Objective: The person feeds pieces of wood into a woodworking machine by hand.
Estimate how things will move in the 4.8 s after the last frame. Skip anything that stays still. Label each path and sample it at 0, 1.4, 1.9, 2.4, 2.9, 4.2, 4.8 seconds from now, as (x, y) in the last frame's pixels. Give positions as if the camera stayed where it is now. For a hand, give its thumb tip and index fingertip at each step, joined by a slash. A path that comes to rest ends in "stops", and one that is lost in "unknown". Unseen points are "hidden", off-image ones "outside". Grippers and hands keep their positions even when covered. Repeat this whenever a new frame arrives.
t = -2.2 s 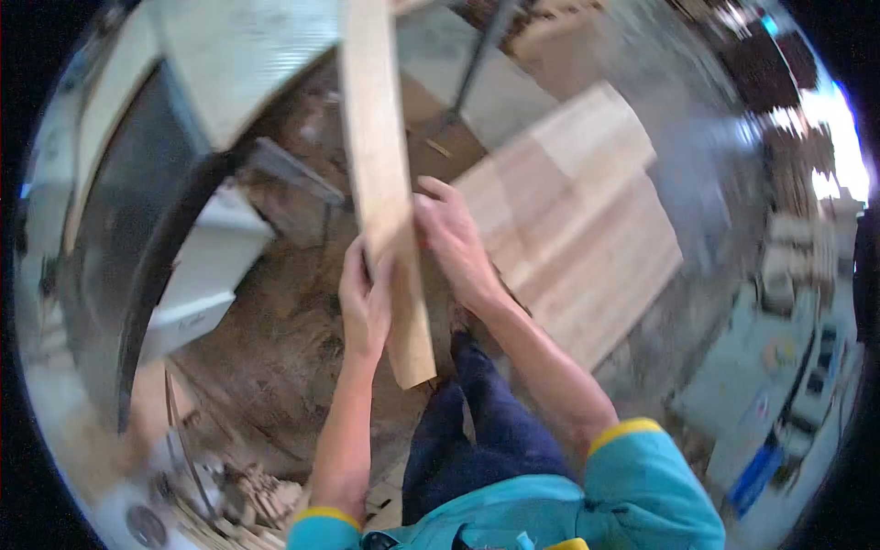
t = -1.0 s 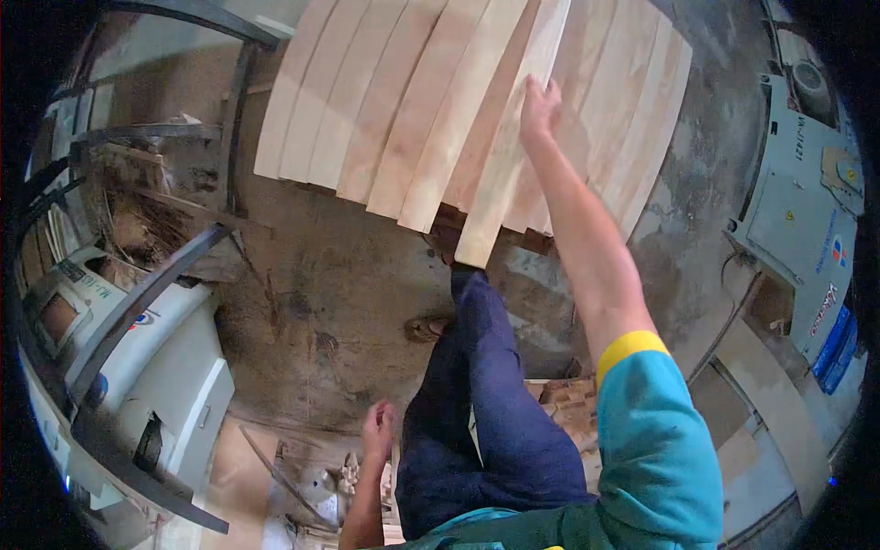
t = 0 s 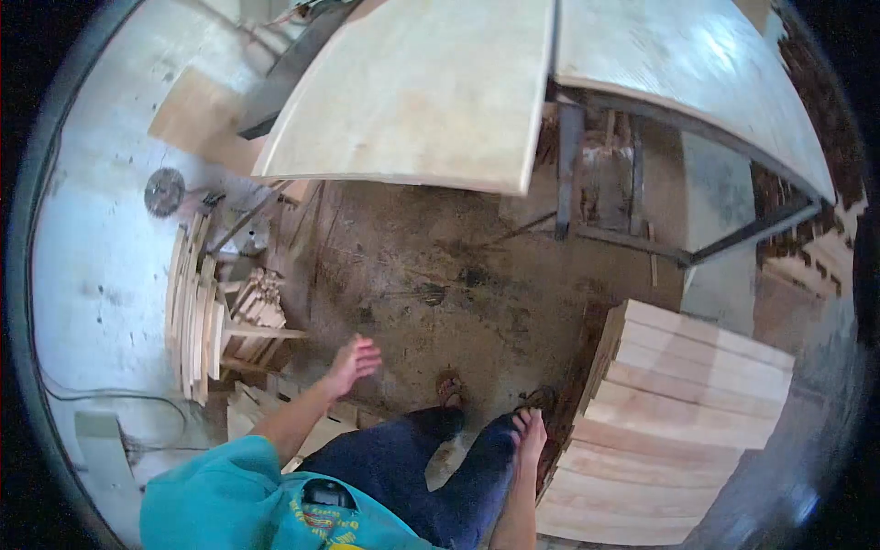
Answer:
long narrow wood strip: hidden (298, 96) (298, 96) (292, 114) (407, 183) (657, 449) (675, 426)
wide pale wood panel: (419, 82) (530, 139) outside outside hidden hidden hidden
left hand: (358, 335)/(373, 343) (375, 323)/(377, 276) (587, 37)/(571, 4) (288, 162)/(277, 146) (350, 328)/(335, 291) (477, 430)/(488, 420) (473, 438)/(480, 426)
right hand: (540, 412)/(530, 409) (681, 352)/(663, 336) (658, 390)/(650, 386) (540, 426)/(546, 419) (413, 342)/(444, 320) (658, 442)/(663, 448) (654, 441)/(657, 443)

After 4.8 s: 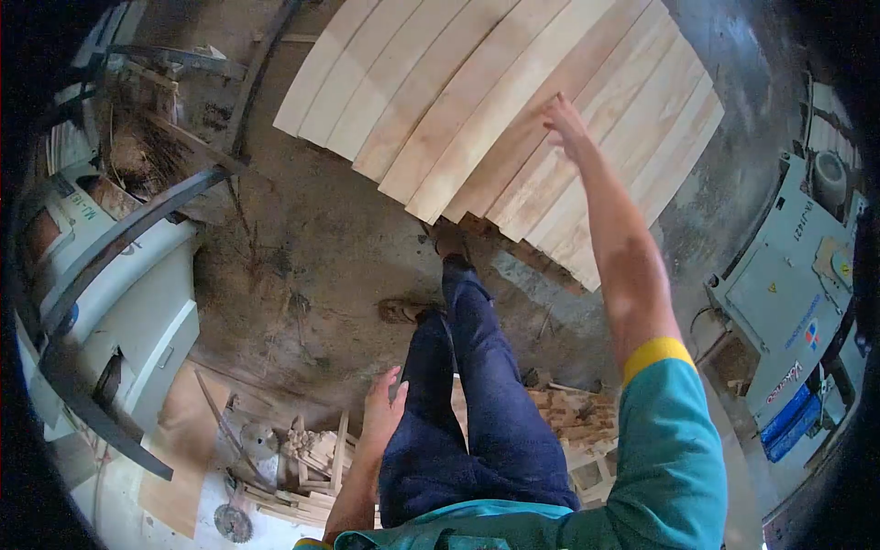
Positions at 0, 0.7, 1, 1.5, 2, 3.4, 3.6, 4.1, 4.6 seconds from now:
long narrow wood strip: hidden hidden (131, 455) (131, 455) (131, 455) (131, 455) (131, 455) (114, 445) (163, 465)
left hand: (406, 387)/(397, 370) (344, 442)/(332, 429) (355, 454)/(346, 443) (330, 471)/(321, 463) (216, 531)/(197, 532) (118, 474)/(96, 453) unknown
right hand: (542, 106)/(552, 97) (413, 289)/(413, 276) (340, 273)/(345, 257) (257, 377)/(266, 358) (78, 455)/(85, 429) unknown

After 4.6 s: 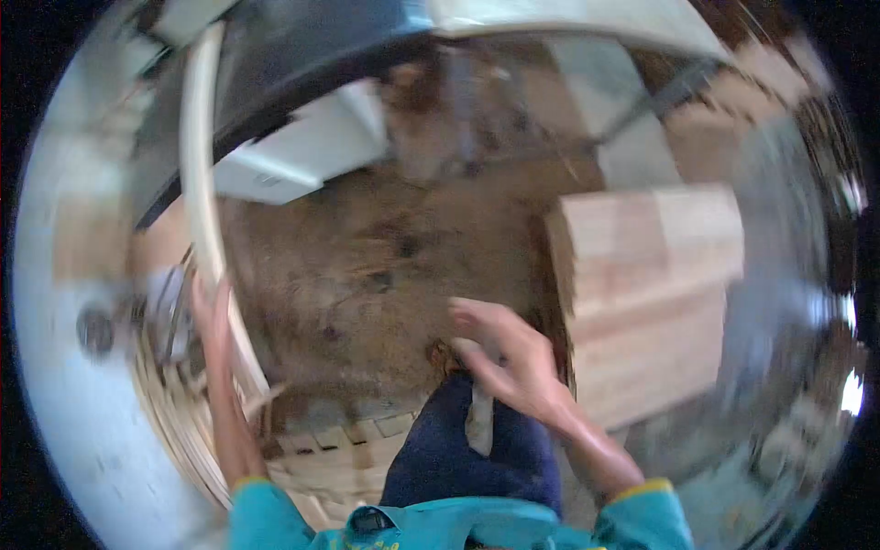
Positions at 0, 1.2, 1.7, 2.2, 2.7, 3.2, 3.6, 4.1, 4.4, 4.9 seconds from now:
long narrow wood strip: (204, 213) (678, 327) (660, 309) stops
wide pale wood panel: hidden hidden hidden hidden (273, 74) (273, 74) (271, 126) (301, 189) (361, 150) outside
left hand: (222, 280)/(200, 271) (493, 382)/(494, 365) (501, 380)/(500, 366) (500, 378)/(496, 363) (406, 364)/(397, 345) (308, 349)/(287, 326) (261, 316)/(225, 277) (328, 415)/(294, 375) (359, 410)/(329, 366) (422, 22)/outside
right hand: (464, 346)/(463, 301) (665, 329)/(665, 335) (661, 304)/(662, 309) (592, 352)/(597, 345) (519, 348)/(518, 345) (449, 115)/(427, 129) (394, 156)/(392, 164) (506, 317)/(497, 295) (573, 323)/(560, 302) (650, 197)/(632, 185)

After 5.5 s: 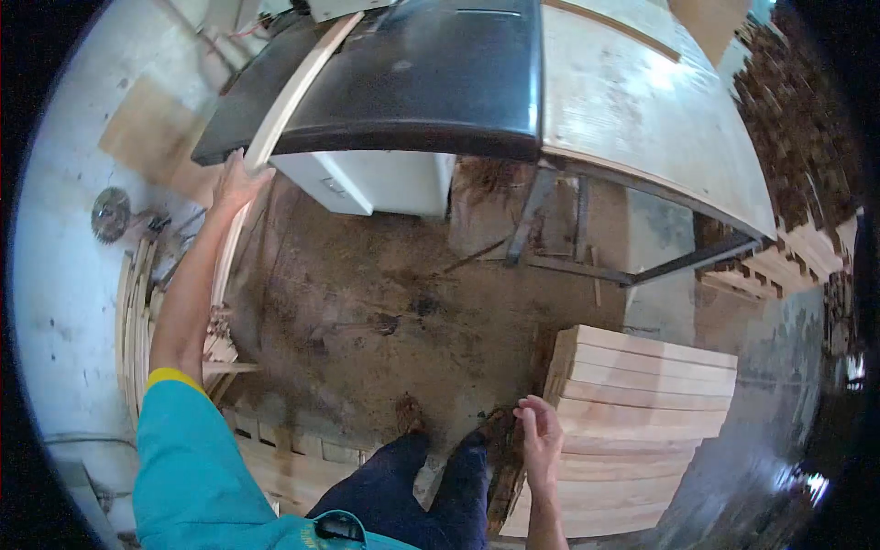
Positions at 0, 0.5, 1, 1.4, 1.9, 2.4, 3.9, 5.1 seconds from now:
long narrow wood strip: (633, 447) (633, 447) (633, 447) (633, 447) (609, 446) (610, 443) hidden hidden
long narrow wood strip: (261, 148) (301, 211) (592, 416) (604, 515) (593, 518) (613, 465) hidden hidden
left hand: (270, 170)/(243, 147) (295, 316)/(271, 286) (475, 475)/(481, 439) (524, 406)/(520, 415) (550, 407)/(556, 415) (519, 403)/(513, 404) (356, 417)/(354, 411) (244, 325)/(229, 285)
right hand: (527, 411)/(527, 399) (432, 406)/(442, 389) (540, 454)/(546, 453) (584, 517)/(590, 516) (580, 518)/(582, 517) (624, 464)/(620, 467) (475, 516)/(480, 509) (465, 277)/(463, 277)

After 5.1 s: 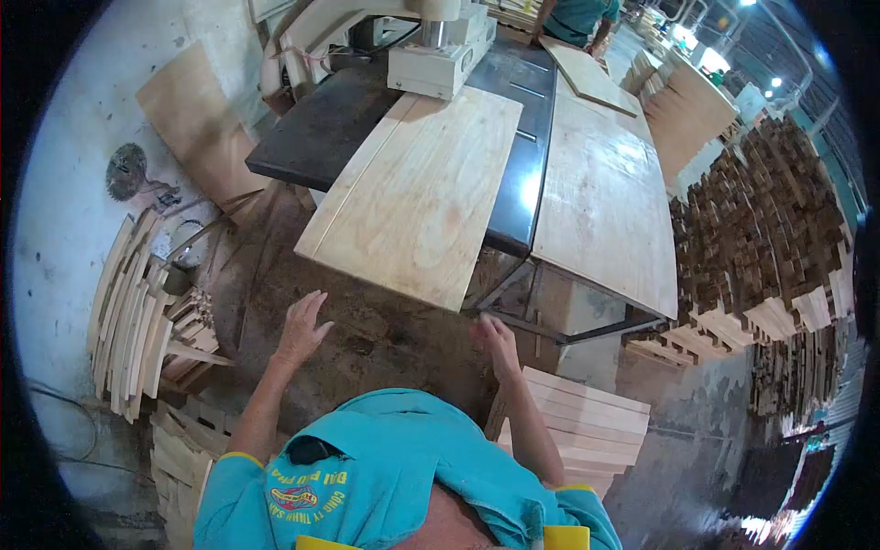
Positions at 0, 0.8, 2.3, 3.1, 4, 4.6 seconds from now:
long narrow wood strip: (351, 172) (339, 188) (343, 222) (477, 170) (482, 231) (562, 296)
wide grained wood panel: (429, 186) (419, 221) (530, 238) (601, 164) (506, 35) (506, 35)
left hand: (330, 325)/(323, 295) (297, 264)/(295, 260) (271, 349)/(266, 334) (366, 303)/(358, 289) (368, 335)/(365, 313) (471, 320)/(471, 307)
right hand: (485, 319)/(479, 319) (462, 324)/(456, 323) (490, 347)/(516, 330) (564, 233)/(576, 215) (462, 266)/(440, 274) (530, 304)/(523, 301)

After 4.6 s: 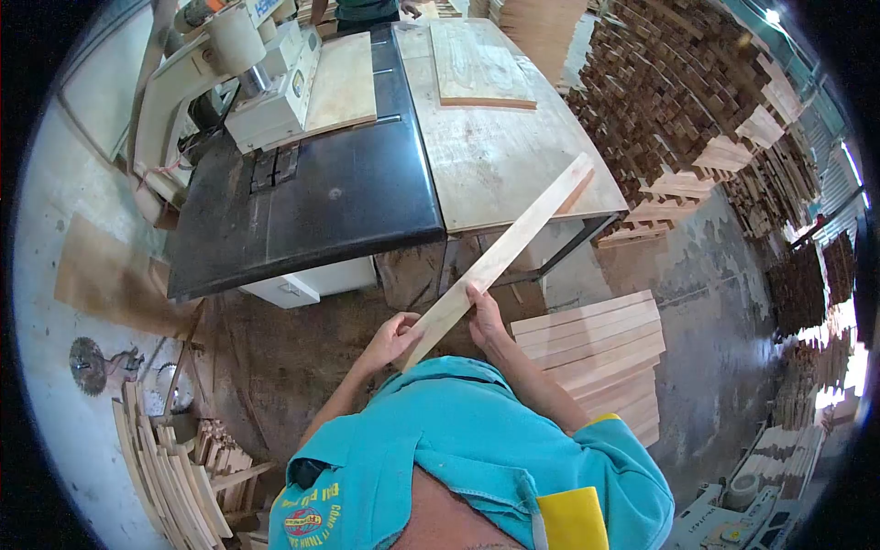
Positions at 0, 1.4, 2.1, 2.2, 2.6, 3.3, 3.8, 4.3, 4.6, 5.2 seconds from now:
long narrow wood strip: (498, 257) (576, 171) stops
long narrow wood strip: hidden (256, 207) (256, 207) (256, 207) (258, 249) (272, 277) (279, 281) (328, 240) (331, 232) (378, 209)
wide pale wood panel: (341, 82) (341, 82) (341, 82) (341, 82) (311, 228) (345, 255) (407, 223) (411, 151) (426, 123) (443, 37)
left hand: (421, 334)/(416, 319) (350, 354)/(346, 349) (275, 345)/(267, 335) (261, 337)/(253, 327) (244, 320)/(232, 312) (293, 386)/(289, 381) (286, 415)/(275, 409) (320, 382)/(310, 374) (326, 381)/(316, 375) (362, 359)/(349, 354)
right hand: (469, 284)/(463, 283) (529, 194)/(538, 177) (446, 284)/(450, 275) (436, 284)/(440, 273) (395, 273)/(404, 271) (465, 336)/(461, 343) (490, 311)/(484, 311) (425, 306)/(420, 272) (436, 238)/(436, 206) (388, 230)/(383, 245)

